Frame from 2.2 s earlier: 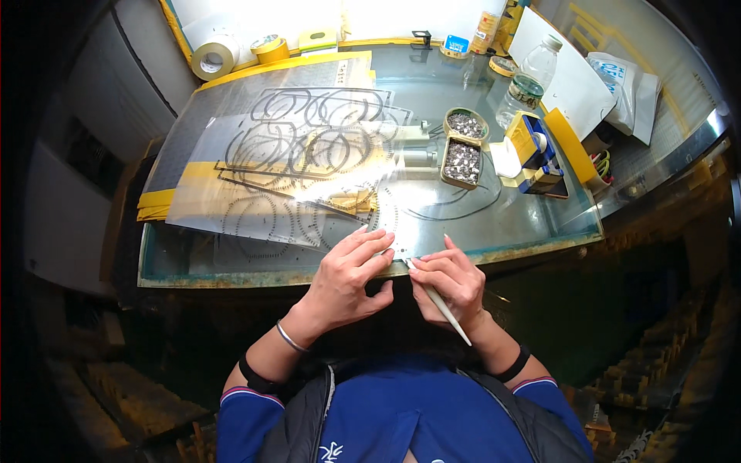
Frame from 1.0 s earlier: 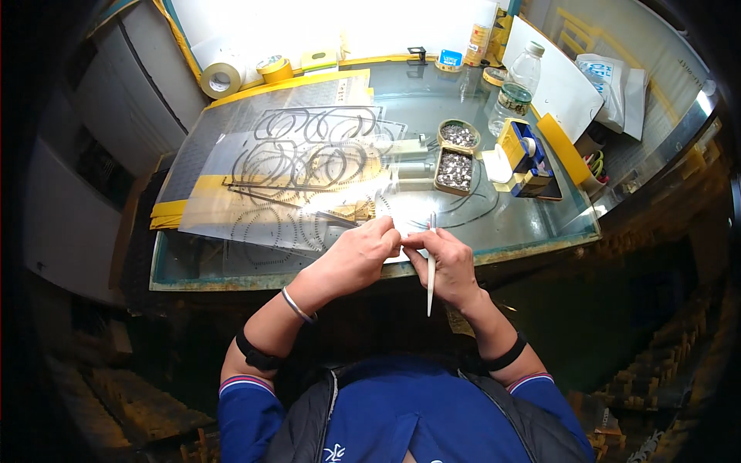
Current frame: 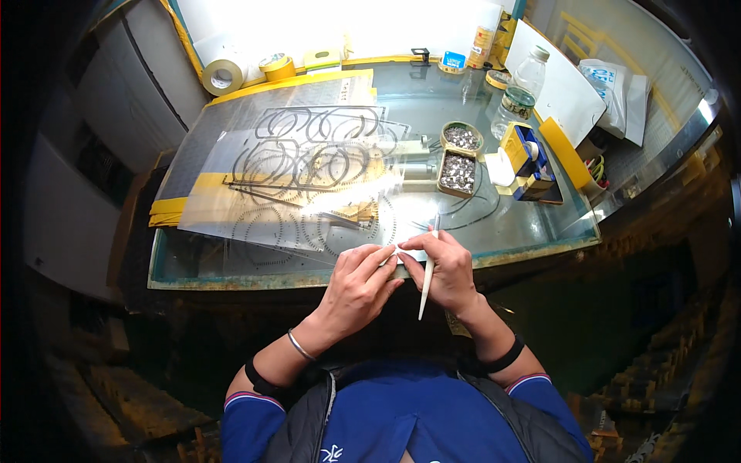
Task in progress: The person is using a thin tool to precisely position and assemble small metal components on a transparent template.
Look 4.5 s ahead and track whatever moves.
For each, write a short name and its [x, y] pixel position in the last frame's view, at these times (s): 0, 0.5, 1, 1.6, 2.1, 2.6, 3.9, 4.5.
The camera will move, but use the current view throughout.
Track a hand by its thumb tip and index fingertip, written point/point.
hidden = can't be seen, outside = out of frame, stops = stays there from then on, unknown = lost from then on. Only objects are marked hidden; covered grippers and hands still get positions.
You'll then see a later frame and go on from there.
white-handled craft knife: [428, 271] [420, 269] [448, 255] [585, 285] [575, 274] [555, 271] [501, 231] [413, 284]
clear template with dotted circles: [320, 219] [315, 218] [315, 216] [328, 202] [324, 212] [323, 208] [323, 208] [306, 209]
left hand: [395, 283]/[395, 258] [398, 281]/[396, 261] [396, 267]/[391, 260] [397, 257]/[397, 250] [381, 256]/[387, 252] [373, 243]/[373, 238] [382, 209]/[383, 183] [355, 273]/[354, 248]
right hand: [405, 255]/[408, 246] [410, 258]/[415, 251] [428, 237]/[438, 237] [587, 264]/[591, 265] [582, 260]/[585, 264] [559, 236]/[562, 231] [487, 200]/[476, 204] [381, 261]/[385, 255]

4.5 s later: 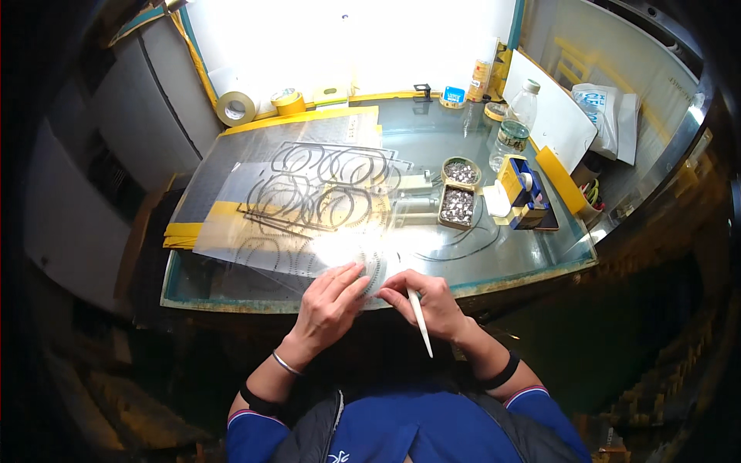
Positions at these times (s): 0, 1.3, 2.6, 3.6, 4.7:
white-handled craft knife: [416, 310] [470, 312] [443, 315] [438, 303] [442, 296]
clear template with dotted circles: [318, 241] [340, 244] [336, 245] [335, 243] [343, 246]
left hand: [362, 300]/[362, 277] [370, 330]/[375, 298] [378, 319]/[384, 298] [387, 314]/[383, 301] [388, 270]/[392, 270]
right hand: [387, 289]/[390, 284] [438, 290]/[434, 271] [415, 309]/[412, 301] [412, 287]/[412, 280] [399, 284]/[408, 263]

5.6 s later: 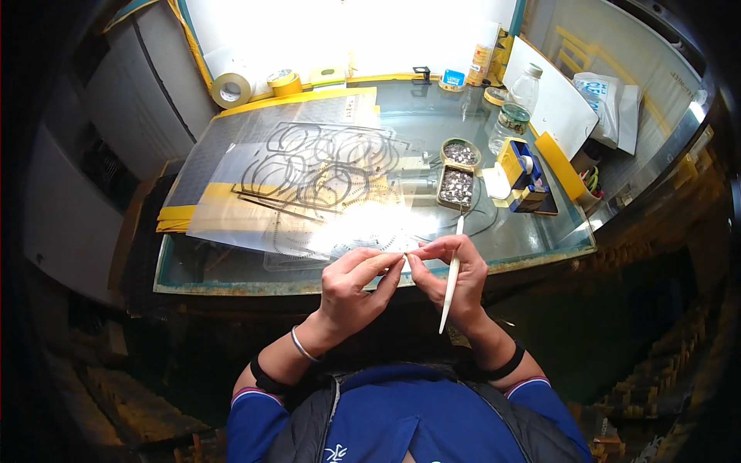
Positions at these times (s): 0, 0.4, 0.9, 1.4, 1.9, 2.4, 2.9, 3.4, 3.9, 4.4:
white-handled craft knife: [452, 278] [450, 282] [447, 284] [445, 287] [447, 283] [472, 266] [492, 251] [492, 254] [583, 296] [554, 300]
left hand: [398, 264]/[400, 253] [399, 263]/[401, 250] [401, 268]/[403, 252] [401, 270]/[402, 257] [400, 267]/[404, 262] [387, 257]/[397, 260] [445, 179]/[441, 177] [439, 192]/[444, 181] [329, 257]/[325, 229] [401, 293]/[399, 258]
right hand: [411, 259]/[427, 247] [407, 263]/[425, 252] [408, 263]/[422, 254] [407, 268]/[420, 260] [409, 268]/[423, 260] [434, 246]/[450, 239] [470, 228]/[480, 228] [470, 231]/[482, 233] [585, 274]/[590, 279] [558, 262]/[549, 248]

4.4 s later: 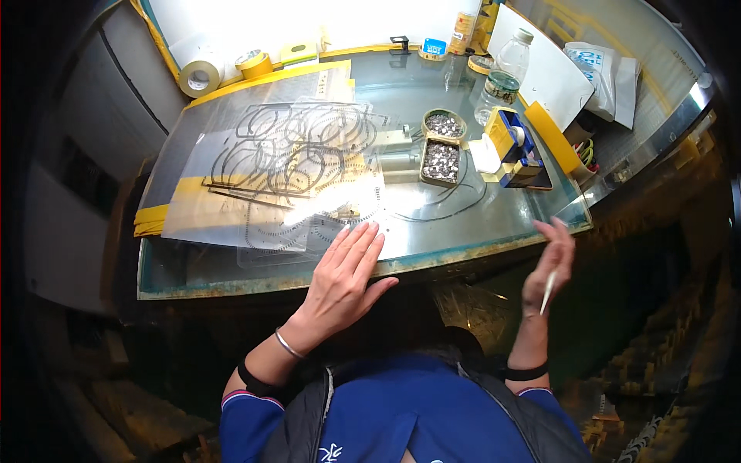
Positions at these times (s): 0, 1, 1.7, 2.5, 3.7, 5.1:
white-handled craft knife: [550, 282] [437, 285] [444, 264] [413, 264] [426, 254] [425, 234]
clear template with dotted circles: [313, 213] [304, 214] [304, 215] [306, 213] [309, 212] [296, 205]
left hand: [386, 281]/[381, 243] [376, 291]/[375, 268] [375, 276]/[371, 264] [374, 259]/[374, 253] [371, 251]/[367, 249] [391, 246]/[384, 239]
right hand: [554, 243]/[544, 227] [408, 276]/[408, 269] [405, 252]/[402, 239] [382, 266]/[389, 234] [393, 250]/[399, 230] [402, 232]/[410, 224]

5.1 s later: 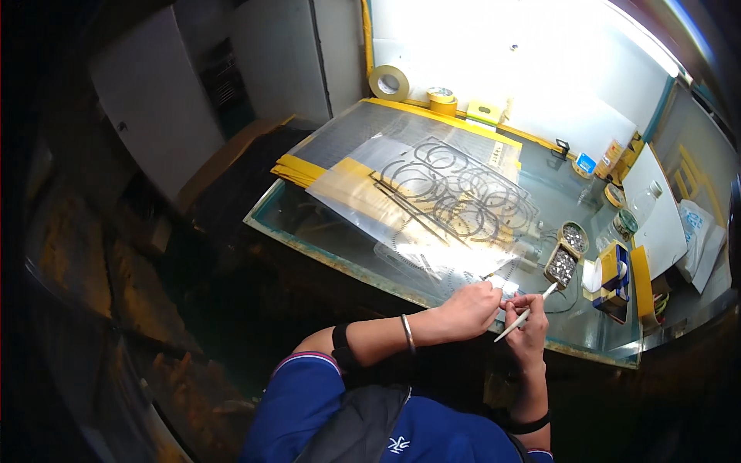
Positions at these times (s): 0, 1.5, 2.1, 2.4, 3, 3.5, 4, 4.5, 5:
white-handled craft knife: [523, 315] [530, 331] [530, 332] [531, 336] [526, 340] [524, 341] [531, 336] [566, 353] [593, 385]
clear template with dotted circles: [446, 241] [469, 254] stops
left hand: [495, 311]/[491, 303] [493, 302]/[492, 302] [492, 302]/[492, 297] [494, 312]/[504, 304] [496, 319]/[501, 308] [492, 317]/[493, 314] [491, 310]/[491, 315] [493, 295]/[492, 304] [560, 263]/[549, 265]
right hand: [507, 304]/[518, 302] [501, 310]/[517, 307] [500, 313]/[518, 306] [503, 314]/[521, 308] [499, 318]/[519, 316] [497, 320]/[516, 319] [500, 320]/[517, 318] [543, 325]/[556, 328] [585, 355]/[594, 362]

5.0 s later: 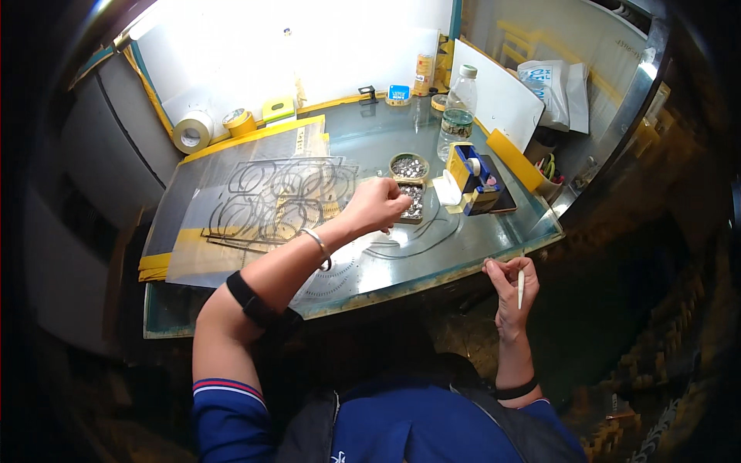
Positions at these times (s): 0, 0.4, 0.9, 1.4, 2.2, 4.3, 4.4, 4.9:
white-handled craft knife: [521, 284] [524, 286] [521, 287] [556, 289] [493, 276] [408, 219] [407, 218] [444, 284]
clear template with dotted circles: [295, 255] [295, 255] [295, 255] [295, 255] [295, 255] [295, 162] stops
translucent sheet with black rings: [269, 216] [269, 216] [269, 216] [269, 216] [269, 216] [270, 218] [264, 218] [250, 242]
joined round and rectangular tins of metal parts: [409, 188] [409, 188] [409, 188] [409, 188] [409, 188] [407, 186] [408, 186] [393, 246]
left hand: [404, 200]/[396, 209] [393, 195]/[399, 188] [399, 197]/[403, 189] [352, 228]/[356, 217] [278, 297]/[262, 273] [311, 262]/[313, 244] [303, 261]/[307, 243] [269, 292]/[271, 276]
right hand: [491, 264]/[506, 264] [498, 268]/[509, 270] [495, 269]/[506, 271] [545, 267]/[553, 274] [472, 254]/[479, 253] [394, 222]/[399, 213] [391, 221]/[399, 212] [420, 281]/[433, 275]

